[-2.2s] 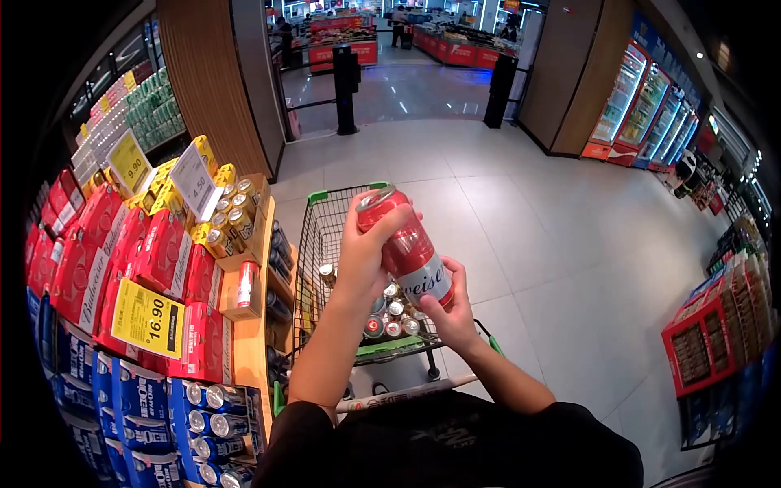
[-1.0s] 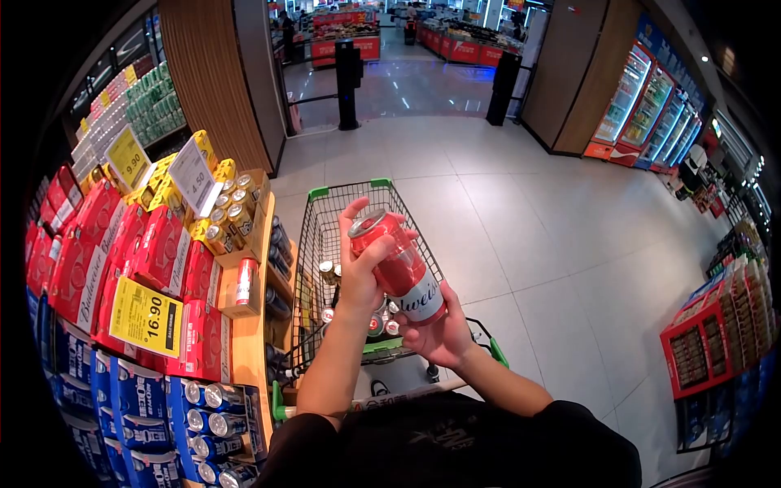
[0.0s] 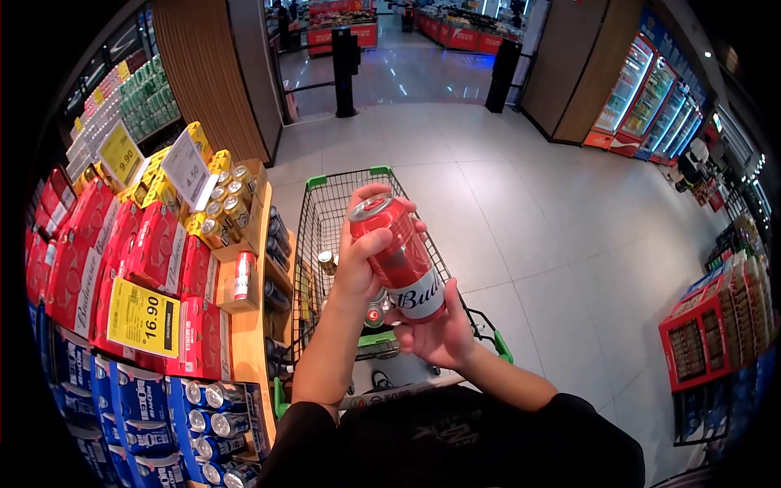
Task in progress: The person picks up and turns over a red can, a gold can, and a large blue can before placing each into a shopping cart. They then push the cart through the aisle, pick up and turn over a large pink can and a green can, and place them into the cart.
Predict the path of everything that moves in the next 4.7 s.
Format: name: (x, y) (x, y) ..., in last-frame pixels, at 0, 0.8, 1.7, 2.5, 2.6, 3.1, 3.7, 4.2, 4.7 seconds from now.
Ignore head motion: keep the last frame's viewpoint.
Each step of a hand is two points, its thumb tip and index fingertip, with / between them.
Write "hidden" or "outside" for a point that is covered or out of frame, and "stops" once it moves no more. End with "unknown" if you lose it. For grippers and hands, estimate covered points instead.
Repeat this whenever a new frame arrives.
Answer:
red Budweiser can: (398, 257) (261, 262) (212, 295) stops
gold beer can: (327, 261) (327, 261) (327, 261) (327, 261) (327, 261) (327, 261) (327, 261) (315, 260) (319, 233)
shopping cart with green trim: (362, 268) (362, 268) (362, 268) (361, 244) (362, 241) (365, 225) (359, 204) (355, 194) (359, 196)
left hand: (382, 232)/(389, 191) (260, 277)/(245, 258) (207, 294)/(199, 281) (315, 288)/(298, 263) (315, 284)/(299, 259) (323, 267)/(311, 242) (325, 221)/(327, 208) (323, 208)/(324, 204) (324, 196)/(314, 184)
right hand: (456, 277)/(395, 285) (363, 331)/(361, 292) (430, 284)/(444, 262) (425, 291)/(449, 260) (425, 285)/(449, 255) (425, 261)/(447, 228) (414, 235)/(430, 207) (403, 224)/(417, 204) (405, 229)/(419, 211)

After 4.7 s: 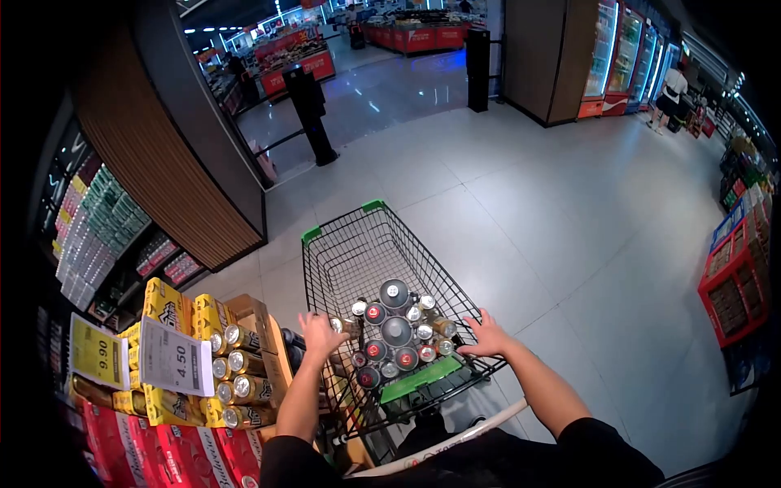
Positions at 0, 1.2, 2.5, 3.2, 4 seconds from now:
gold beer can: (343, 325) (407, 294) (408, 285) (406, 323) (255, 405)
shopping cart with green trim: (384, 307) (380, 329) stops
left hand: (347, 335)/(328, 322) (401, 363)/(441, 297) (372, 320)/(376, 291) (325, 412)/(324, 385) (269, 419)/(238, 407)
right hand: (459, 353)/(466, 316) (505, 395)/(419, 439) (410, 408)/(415, 362) (413, 388)/(425, 371) (405, 401)/(391, 391)

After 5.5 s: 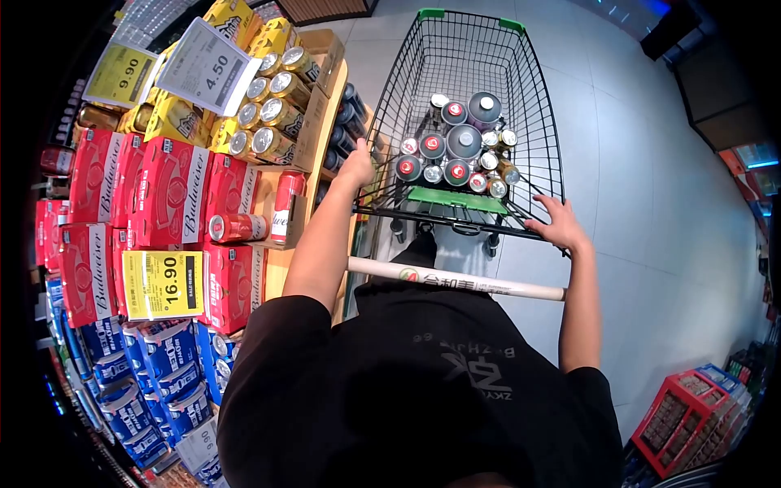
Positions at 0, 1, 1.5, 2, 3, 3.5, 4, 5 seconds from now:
large blue can with red cap: (454, 113) (454, 113) (454, 113) (454, 113) (440, 82) outside (577, 33) (502, 60)
shopping cart with green trim: (464, 128) (465, 92) (468, 90) (468, 92) (468, 85) (461, 97) stops
small silver-topped can: (439, 102) (439, 102) (436, 101) (423, 122) (424, 113) stops
left hand: (366, 165)/(361, 148) (434, 91)/(429, 73) (437, 89)/(443, 78) (423, 117)/(429, 101) (453, 84)/(444, 57) unknown
right hand: (527, 225)/(536, 198) (542, 174)/(545, 152) (538, 163)/(541, 146) (539, 159)/(542, 143) (532, 171)/(538, 156) (554, 95)/(534, 89) (668, 127)/(591, 63) (605, 114)/(513, 96)

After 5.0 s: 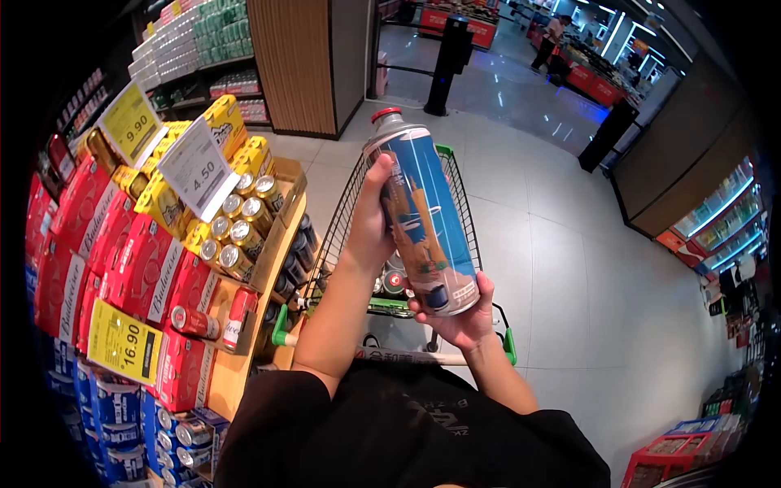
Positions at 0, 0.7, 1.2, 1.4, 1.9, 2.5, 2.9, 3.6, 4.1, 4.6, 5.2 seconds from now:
large blue can with red cap: (425, 217) (456, 207) (456, 216) (453, 217) (458, 226) (446, 224) (495, 299) (366, 420) (270, 367) (275, 349) hidden
left hand: (380, 155)/(427, 153) (438, 163)/(459, 171) (439, 182)/(462, 166) (411, 158)/(443, 158) (409, 160)/(456, 169) (404, 164)/(441, 172) (494, 360)/(477, 283) (388, 447)/(368, 421) (281, 387)/(273, 369) (280, 373)/(262, 349) (274, 349)/(276, 350)
right hand: (485, 267)/(418, 259) (483, 271)/(471, 235) (499, 266)/(444, 263) (484, 286)/(492, 251) (485, 282)/(450, 257) (516, 277)/(453, 259) (482, 309)/(447, 306) (360, 378)/(347, 397) (270, 360)/(267, 367) (270, 327)/(265, 339) (292, 347)/(294, 350)

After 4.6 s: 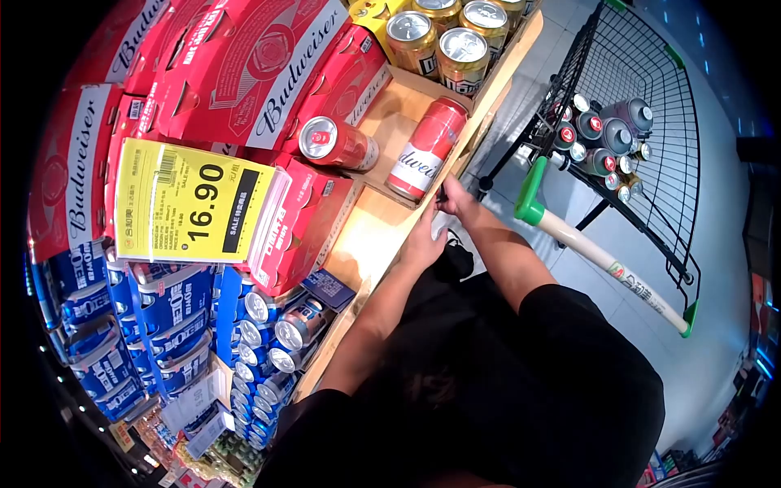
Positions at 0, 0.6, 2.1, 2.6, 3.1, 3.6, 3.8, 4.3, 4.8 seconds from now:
shopping cart with green trim: (622, 128) (622, 128) (631, 114) (626, 76) (614, 31) outside outside outside outside
left hand: (445, 233)/(429, 194) (448, 198)/(442, 197) (597, 116)/(561, 81) (610, 77)/(574, 46) (609, 28)/(596, 9) outside outside outside outside
right hand: (437, 161)/(420, 174) (469, 200)/(465, 202) (711, 290)/(708, 294) (729, 225)/(728, 228) (735, 142)/(734, 146) (718, 72)/(719, 76) (704, 49)/(707, 55) outside outside

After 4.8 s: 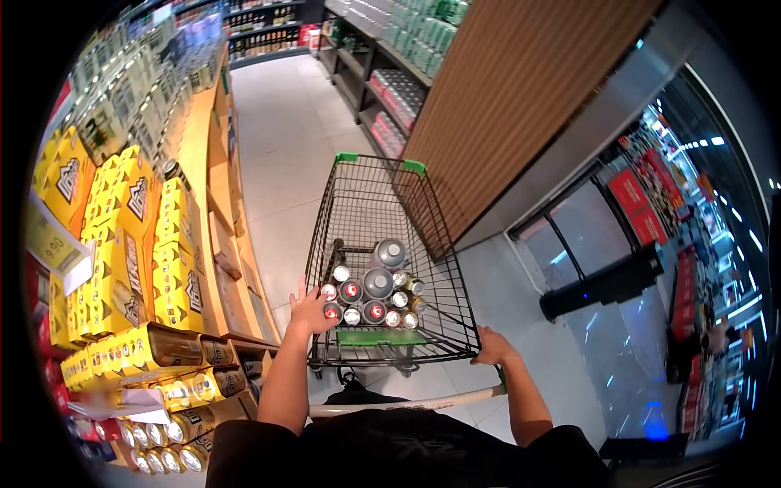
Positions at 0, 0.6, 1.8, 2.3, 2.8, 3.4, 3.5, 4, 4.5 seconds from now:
shopping cart with green trim: (381, 262) (360, 188) (318, 110) (302, 86) (298, 68) (287, 55) (286, 52) (278, 43) (276, 38)
left hand: (338, 324)/(325, 295) (326, 237)/(314, 215) (267, 162)/(268, 168) (257, 126)/(254, 129) (262, 111)/(259, 114) (254, 90)/(252, 92) (254, 81)/(252, 84) (249, 64)/(248, 68) (252, 54)/(245, 55)
right hand: (477, 357)/(476, 329) (457, 251)/(454, 225) (396, 136)/(391, 122) (369, 107)/(368, 98) (354, 78)/(352, 73) (337, 60)/(336, 57) (333, 60)/(333, 55) (320, 48)/(321, 45) (314, 42)/(314, 39)

